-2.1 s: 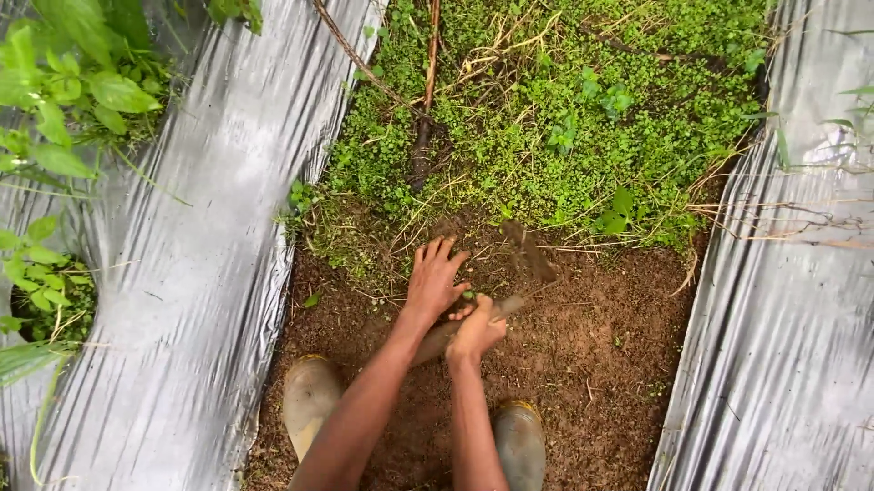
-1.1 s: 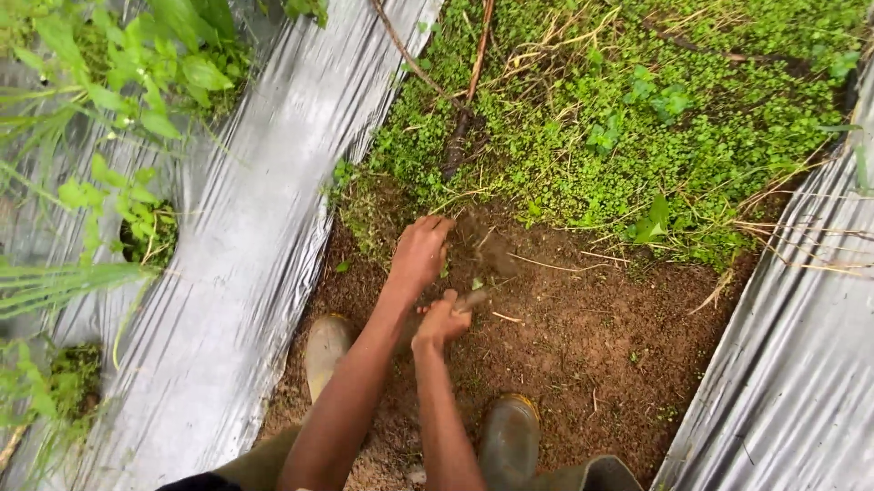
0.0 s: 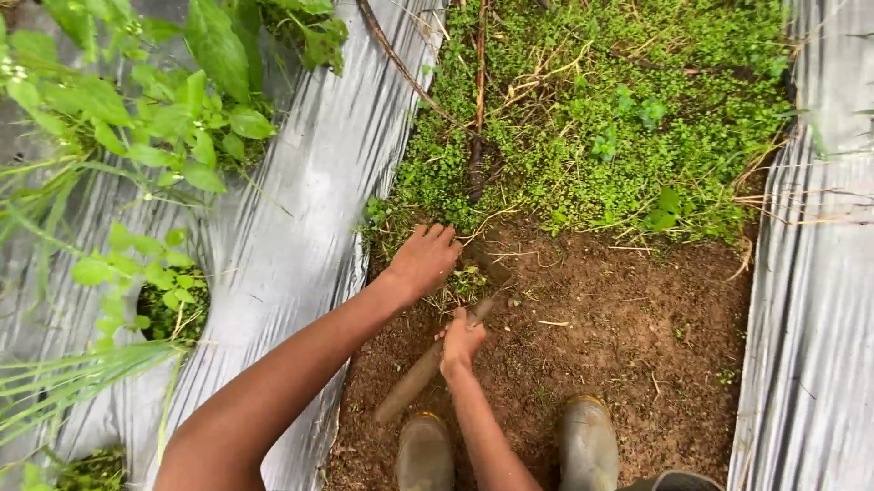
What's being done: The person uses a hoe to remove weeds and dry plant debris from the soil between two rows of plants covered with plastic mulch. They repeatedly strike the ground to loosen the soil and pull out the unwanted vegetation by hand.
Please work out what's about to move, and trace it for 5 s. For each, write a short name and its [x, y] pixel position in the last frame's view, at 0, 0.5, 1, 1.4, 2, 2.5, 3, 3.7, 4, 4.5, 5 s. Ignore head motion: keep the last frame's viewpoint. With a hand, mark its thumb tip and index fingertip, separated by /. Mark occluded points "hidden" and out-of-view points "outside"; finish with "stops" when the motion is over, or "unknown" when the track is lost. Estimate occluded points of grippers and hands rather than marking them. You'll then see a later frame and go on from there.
short hoe with wooden handle: [474, 315] [455, 318] [504, 293] [531, 292] [513, 306] [485, 303] [515, 310] [557, 333] [535, 323] [525, 339] [503, 323]
clump of uprooted weeds: [444, 273] [430, 282] [436, 276] [387, 227] stops
left hand: [440, 277]/[451, 249] [425, 257]/[407, 217] [412, 259]/[405, 217] [465, 348]/[468, 324] [392, 292]/[397, 274] [444, 281]/[455, 253] [456, 267]/[454, 268] [404, 264]/[414, 260] [405, 271]/[416, 267] [419, 275]/[432, 266] [407, 285]/[421, 277]
right hand: [460, 313]/[455, 319] [436, 321]/[433, 326] [480, 294]/[480, 297] [510, 298]/[509, 305] [502, 318]/[504, 326] [471, 315]/[475, 325] [502, 322]/[503, 330] [543, 347]/[545, 359] [522, 332]/[520, 341] [514, 323]/[515, 336] [486, 310]/[487, 313]

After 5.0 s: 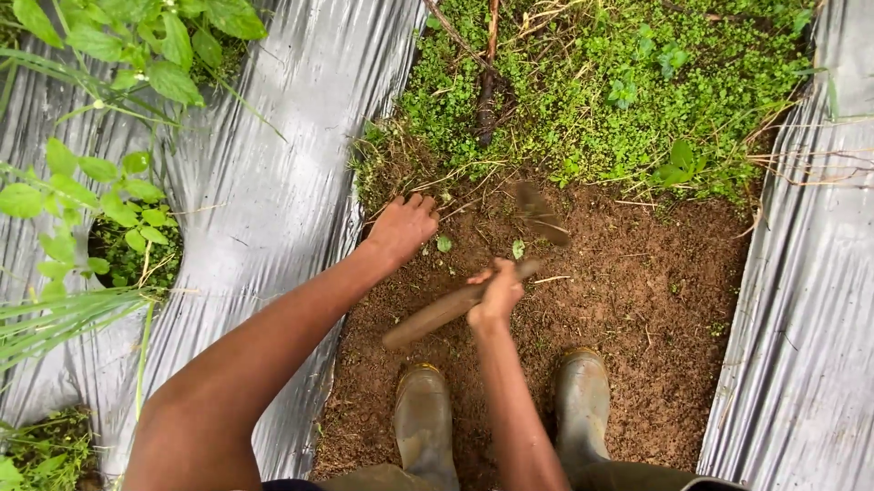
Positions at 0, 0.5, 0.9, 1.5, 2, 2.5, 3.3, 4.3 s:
short hoe with wooden handle: [513, 274] [501, 276] [509, 269] [514, 261] [565, 266] [540, 264] [557, 253] [568, 243]
left hand: [411, 231]/[427, 223] [438, 226]/[456, 219] [423, 241]/[443, 233] [410, 270]/[425, 255] [437, 256]/[458, 239] [504, 217]/[507, 189] [456, 216]/[450, 215] [472, 266]/[476, 260]
right hand: [495, 260]/[496, 264] [480, 274]/[480, 278] [494, 260]/[490, 266] [493, 259]/[492, 265] [547, 273]/[549, 281] [521, 277]/[526, 274] [534, 255]/[537, 263] [546, 245]/[546, 253]

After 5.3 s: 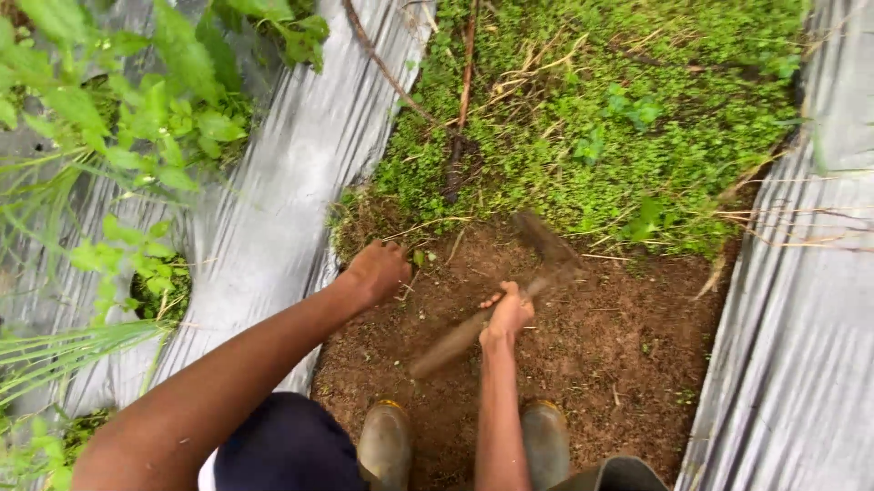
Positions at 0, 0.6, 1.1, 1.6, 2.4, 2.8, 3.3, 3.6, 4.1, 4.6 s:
short hoe with wooden handle: [524, 295] [544, 288] [535, 294] stops
thick dry stalk with dark base: [467, 85] [467, 85] [473, 53] [480, 112] [416, 119] [459, 77] [429, 161] [434, 170] [451, 211] [526, 209]
left hand: [389, 292]/[392, 277] [447, 237]/[453, 240] [488, 135]/[460, 102] [489, 191]/[482, 188] [417, 198]/[429, 190] [457, 183]/[493, 158] [493, 218]/[497, 203] [492, 214]/[500, 202] [520, 194]/[516, 184] [534, 163]/[535, 164]
right hand: [505, 284]/[510, 291] [532, 283]/[551, 295] [559, 222]/[575, 219] [523, 210]/[521, 209] [449, 240]/[464, 218] [519, 244]/[518, 220] [515, 229]/[522, 218] [526, 226]/[530, 223] [531, 212]/[537, 205] [508, 230]/[527, 197]

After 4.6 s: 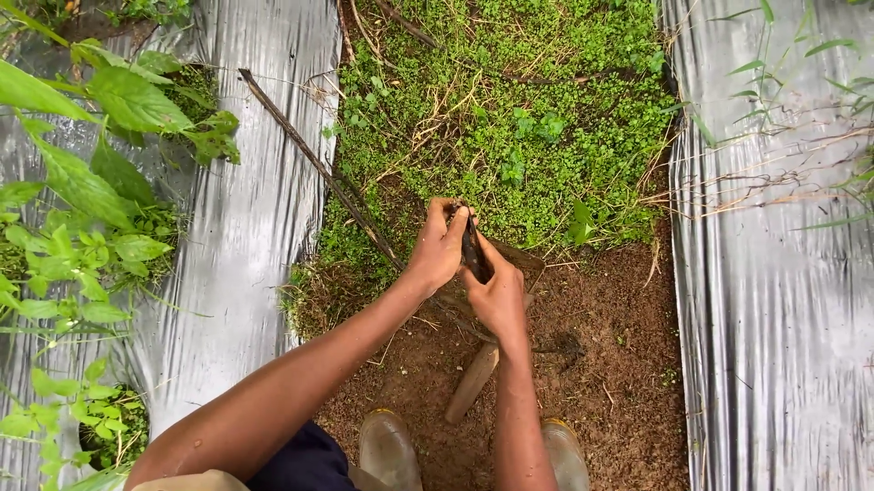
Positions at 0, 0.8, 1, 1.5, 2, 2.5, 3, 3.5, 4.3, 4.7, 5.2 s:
thick dry stalk with dark base: [471, 248] [548, 264] [555, 266] [547, 263] [538, 252] [557, 255] [536, 245] [439, 247] [433, 247] [404, 311] [380, 286]
left hand: [463, 212]/[465, 210] [456, 301]/[454, 278] [464, 305]/[457, 273] [453, 285]/[449, 267] [455, 287]/[446, 268] [418, 319]/[420, 316] [457, 241]/[461, 235] [471, 236]/[432, 222] [443, 262]/[437, 241] [423, 320]/[430, 292] [414, 313]/[420, 292]
right hand: [458, 277]/[468, 241] [570, 245]/[591, 230] [588, 250]/[602, 236] [534, 252]/[530, 244] [491, 255]/[491, 251] [526, 261]/[526, 262] [500, 280]/[500, 278] [436, 312]/[432, 306] [444, 296]/[443, 271] [469, 273]/[476, 265] [436, 323]/[436, 299]

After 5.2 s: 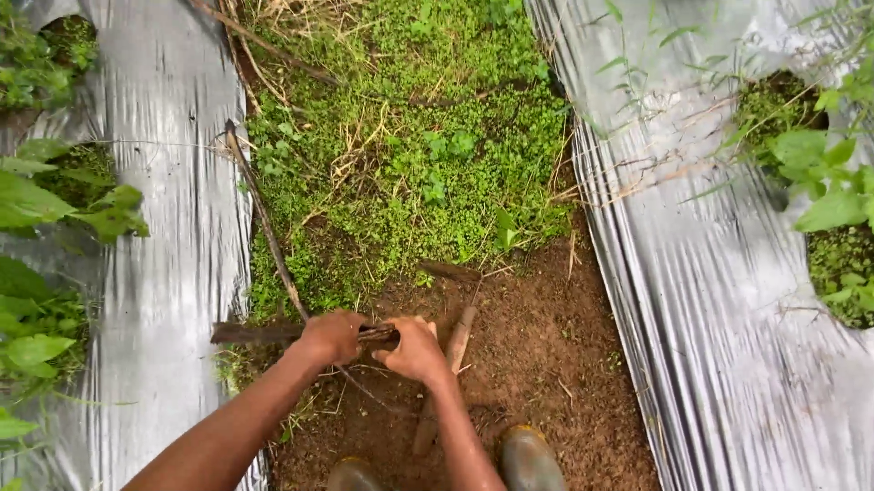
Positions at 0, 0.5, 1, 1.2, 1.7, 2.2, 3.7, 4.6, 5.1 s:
thick dry stalk with dark base: [314, 333] [329, 332] [326, 328] [328, 319] [327, 330] [310, 338] [299, 449] stops
long thin curved dry stick: [287, 280] [287, 280] [287, 280] [287, 280] [287, 280] [287, 280] [303, 253] [328, 320] [322, 363]
left hand: [360, 352]/[366, 328] [386, 331]/[371, 316] [386, 318]/[370, 306] [382, 317]/[372, 305] [374, 309]/[369, 310] [345, 304]/[317, 307] [374, 282]/[360, 275] [423, 324]/[404, 275] [392, 351]/[396, 324]
right hand: [382, 358]/[379, 333] [400, 328]/[410, 294] [401, 325]/[406, 308] [402, 318]/[407, 304] [400, 307]/[403, 289] [348, 330]/[347, 308] [422, 308]/[423, 302] [469, 250]/[459, 247] [464, 287]/[457, 291]

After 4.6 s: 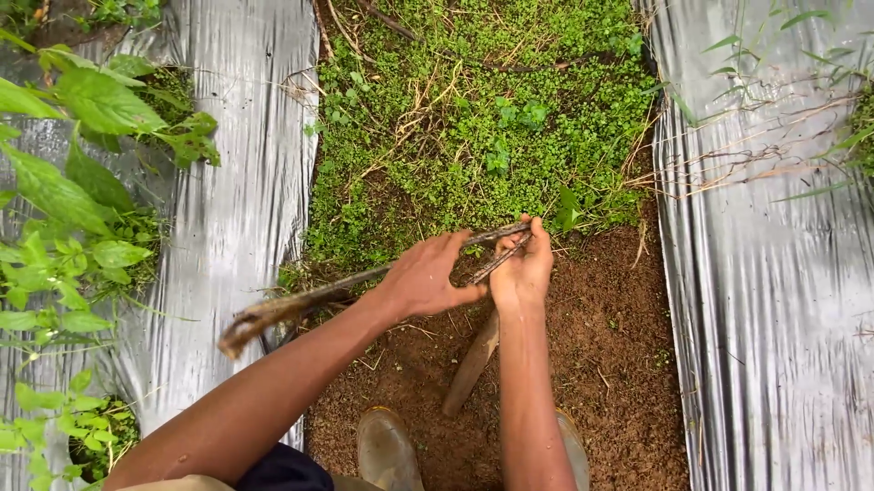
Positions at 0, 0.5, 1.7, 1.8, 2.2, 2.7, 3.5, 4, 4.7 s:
long thin curved dry stick: [389, 269] [371, 311] [382, 265] [383, 269] [391, 285] [456, 250] [424, 251] [418, 260] [445, 254]
left hand: [487, 285]/[469, 235] [440, 310]/[446, 285] [451, 279]/[444, 271] [455, 280]/[446, 274] [471, 267]/[460, 271] [470, 265]/[450, 245] [435, 205]/[431, 195] [432, 213]/[429, 203] [457, 268]/[444, 264]
right hand: [537, 221]/[526, 217] [520, 259]/[510, 263] [504, 287]/[500, 267] [481, 291]/[484, 257] [491, 258]/[494, 222] [481, 258]/[484, 234] [409, 304]/[411, 277] [418, 316]/[407, 312] [460, 284]/[471, 238]

